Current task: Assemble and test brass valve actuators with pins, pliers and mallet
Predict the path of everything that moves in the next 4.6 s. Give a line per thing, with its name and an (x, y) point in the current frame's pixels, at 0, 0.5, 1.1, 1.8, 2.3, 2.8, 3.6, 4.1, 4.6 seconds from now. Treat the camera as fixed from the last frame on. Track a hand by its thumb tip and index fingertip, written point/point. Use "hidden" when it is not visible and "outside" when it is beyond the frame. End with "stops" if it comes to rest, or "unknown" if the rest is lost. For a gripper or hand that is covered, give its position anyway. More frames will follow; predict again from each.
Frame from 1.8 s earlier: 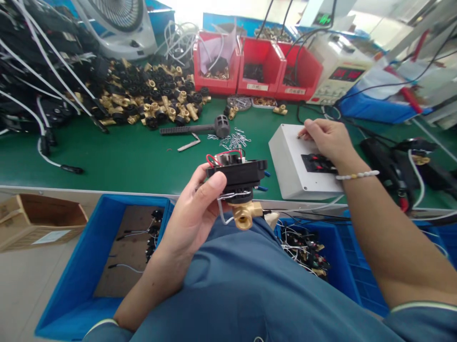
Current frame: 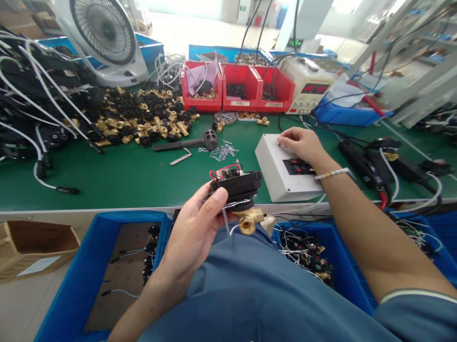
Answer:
black actuator with brass valve: (237, 193) (234, 190) (227, 187) (202, 205) (203, 208) (204, 206) (223, 187) (217, 188) (221, 189)
left hand: (226, 185)/(235, 176) (219, 180)/(231, 174) (207, 176)/(229, 178) (214, 180)/(232, 193) (216, 182)/(234, 197) (221, 189)/(231, 196) (217, 184)/(207, 167) (201, 175)/(210, 171) (203, 176)/(214, 172)
right hand: (277, 141)/(278, 142) (278, 140)/(278, 141) (278, 140)/(278, 142) (276, 142)/(276, 142) (277, 138)/(276, 141) (279, 136)/(277, 141) (282, 130)/(282, 133) (254, 229)/(248, 228) (253, 227)/(248, 223)

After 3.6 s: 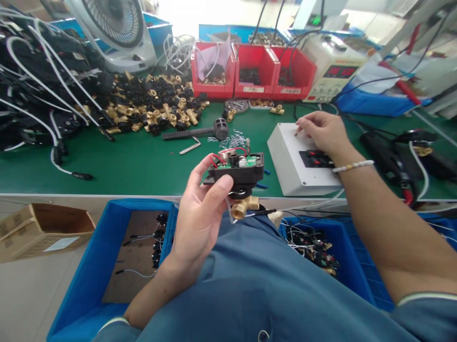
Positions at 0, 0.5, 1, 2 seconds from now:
black actuator with brass valve: (238, 177) (231, 178) (235, 179) (208, 174)
white test lead with black connector: (314, 207) (320, 203) (316, 205) (320, 218)
left hand: (233, 173)/(220, 156) (216, 163)/(223, 160) (218, 164)/(228, 161) (208, 162)/(199, 158)
right hand: (300, 119)/(300, 123) (264, 222)/(258, 221) (261, 220)/(256, 217) (259, 221)/(252, 219)

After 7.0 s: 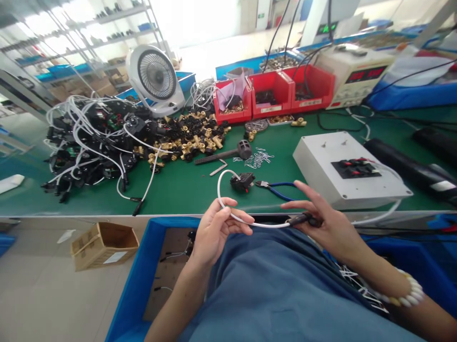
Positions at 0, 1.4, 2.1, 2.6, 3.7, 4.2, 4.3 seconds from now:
black actuator with white cable: (243, 182) (238, 177) (238, 178) (238, 177) (235, 174) (236, 174) (237, 177)
white test lead with black connector: (368, 221) (398, 222) (407, 227) (411, 227) (352, 226) stops
left hand: (234, 205)/(234, 205) (280, 230)/(280, 225) (281, 238)/(287, 238) (284, 235)/(285, 229) (267, 233)/(267, 227) (241, 180)/(237, 167) (240, 184)/(239, 170)
right hand: (290, 217)/(285, 187) (311, 226)/(296, 219) (309, 230)/(297, 230) (307, 234)/(302, 228) (347, 120)/(340, 120) (328, 133)/(325, 144) (328, 136)/(325, 145)

